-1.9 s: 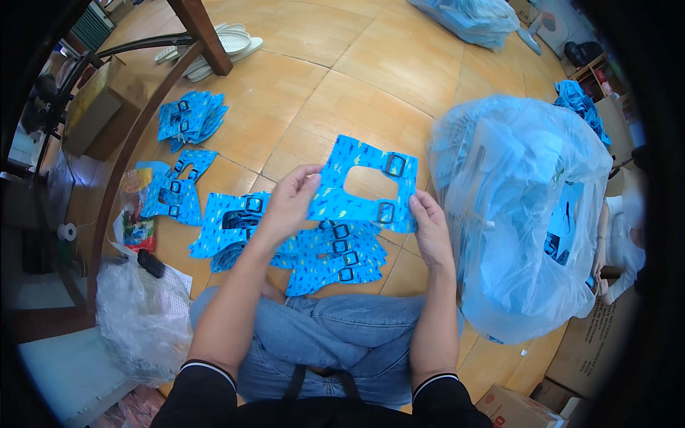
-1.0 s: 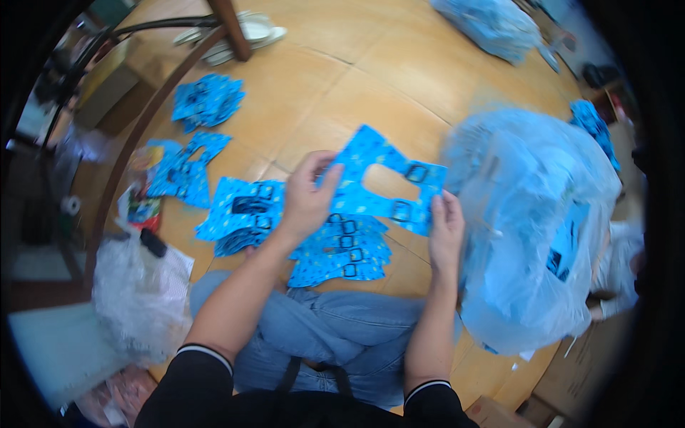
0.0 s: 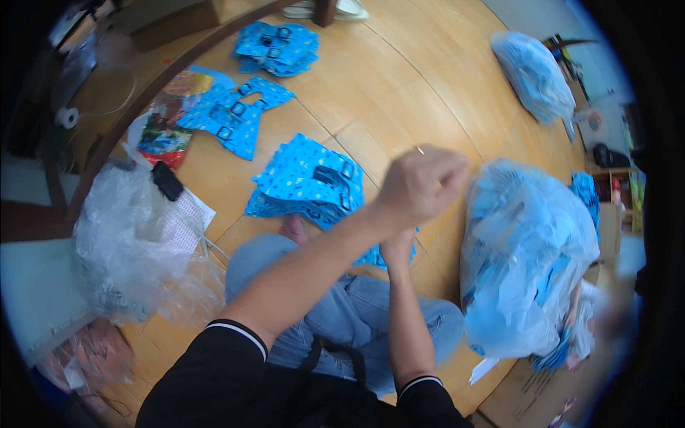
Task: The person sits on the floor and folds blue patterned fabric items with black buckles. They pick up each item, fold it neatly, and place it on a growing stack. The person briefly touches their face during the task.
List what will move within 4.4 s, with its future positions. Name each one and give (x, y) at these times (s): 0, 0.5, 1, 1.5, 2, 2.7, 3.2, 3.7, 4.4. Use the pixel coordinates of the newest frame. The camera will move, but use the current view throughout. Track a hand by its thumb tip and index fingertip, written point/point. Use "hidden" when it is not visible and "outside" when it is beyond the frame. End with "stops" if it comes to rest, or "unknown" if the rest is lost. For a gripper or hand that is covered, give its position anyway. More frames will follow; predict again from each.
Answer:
blue patterned fabric piece with black buckles: (373, 239) (366, 237) (366, 236) (433, 220) (453, 195) (454, 193) (460, 185) (455, 185) (459, 192)
left hand: (457, 173)/(460, 164) (433, 148)/(432, 143) (425, 146)/(420, 142) (432, 177)/(422, 160) (427, 174)/(430, 167) (420, 173)/(422, 167) (441, 193)/(440, 179) (441, 207)/(436, 202) (439, 210)/(437, 206)
right hand: (381, 214)/(390, 202) (376, 264)/(374, 248) (384, 233)/(392, 215) (452, 230)/(464, 216) (463, 214)/(477, 202) (463, 224)/(465, 212) (446, 216)/(441, 204) (441, 217)/(439, 208) (441, 216)/(438, 215)

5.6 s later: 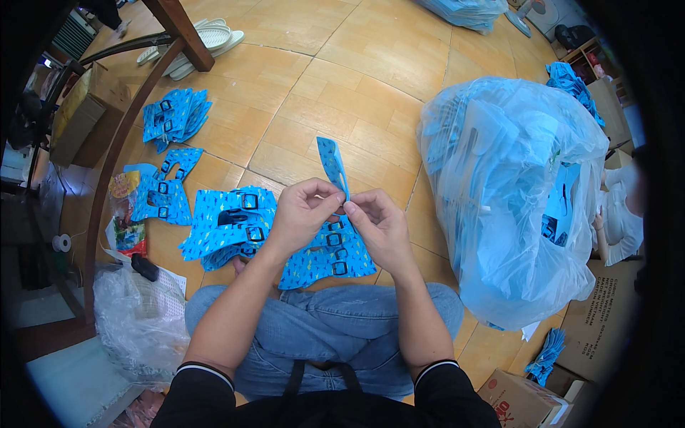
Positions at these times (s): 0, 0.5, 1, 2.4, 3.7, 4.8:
blue patterned fabric piece with black buckles: (335, 171) (334, 172) (340, 172) (385, 267) (388, 276) (338, 313)
left hand: (342, 195)/(341, 195) (343, 196)/(342, 196) (343, 197)/(342, 197) (231, 253)/(232, 251) (193, 275)/(189, 278) (349, 359)/(347, 347)
right hand: (349, 205)/(349, 204) (351, 204)/(348, 202) (350, 204)/(351, 204) (413, 272)/(411, 266) (415, 301)/(413, 286) (363, 358)/(358, 345)

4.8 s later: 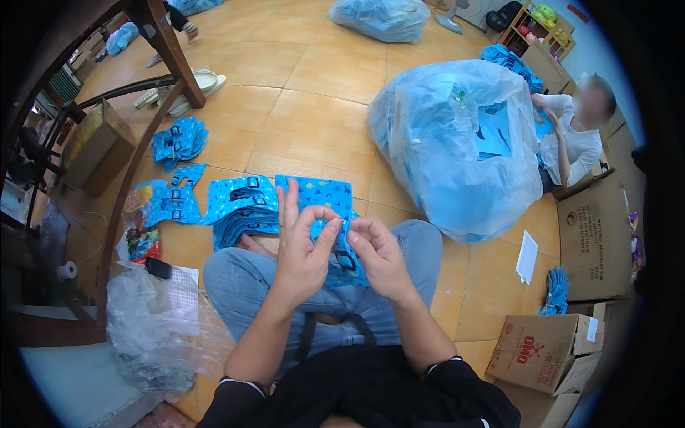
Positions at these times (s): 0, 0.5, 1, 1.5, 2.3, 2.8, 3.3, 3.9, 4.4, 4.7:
blue patterned fabric piece with black buckles: (326, 214) (327, 223) (317, 225) (325, 207) (316, 218) (174, 193) stops
blue patterned fabric piece with black buckles: (311, 224) (311, 224) (311, 224) (311, 224) (311, 224) (311, 224) (309, 223) (331, 187) (274, 156) (303, 152)
left hand: (339, 224)/(336, 221) (331, 222)/(318, 205) (259, 205)/(259, 200) (256, 223)/(255, 212) (244, 221)/(242, 213) (148, 219)/(147, 217) (257, 140)/(261, 135) (286, 151)/(289, 154) (260, 150)/(300, 147) (274, 155)/(290, 151)
right hand: (351, 234)/(345, 227) (349, 240)/(343, 233) (367, 229)/(360, 207) (377, 221)/(366, 208) (386, 215)/(366, 212) (366, 228)/(355, 223) (332, 242)/(332, 225) (360, 187)/(359, 186) (331, 156)/(336, 142) (349, 149)/(342, 150)

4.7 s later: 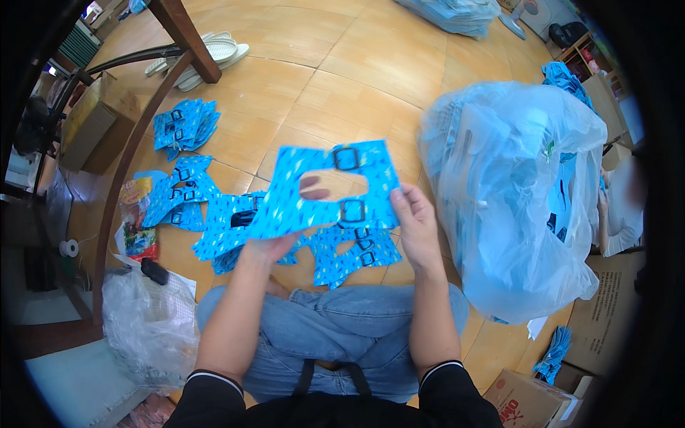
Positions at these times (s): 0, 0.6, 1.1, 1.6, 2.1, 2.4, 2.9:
blue patterned fabric piece with black buckles: (330, 188) (350, 198) (347, 195) (347, 194) (345, 195) (358, 181) (345, 170)
left hand: (290, 186)/(313, 175) (317, 192)/(330, 206) (289, 185)/(292, 182) (296, 185)/(297, 174) (294, 184)/(292, 169) (294, 187)/(297, 169) (281, 177)/(291, 181)
right hand: (394, 192)/(384, 187) (384, 194)/(363, 201) (405, 192)/(398, 194) (406, 190)/(407, 177) (403, 192)/(405, 181) (415, 183)/(418, 169) (419, 183)/(400, 177)

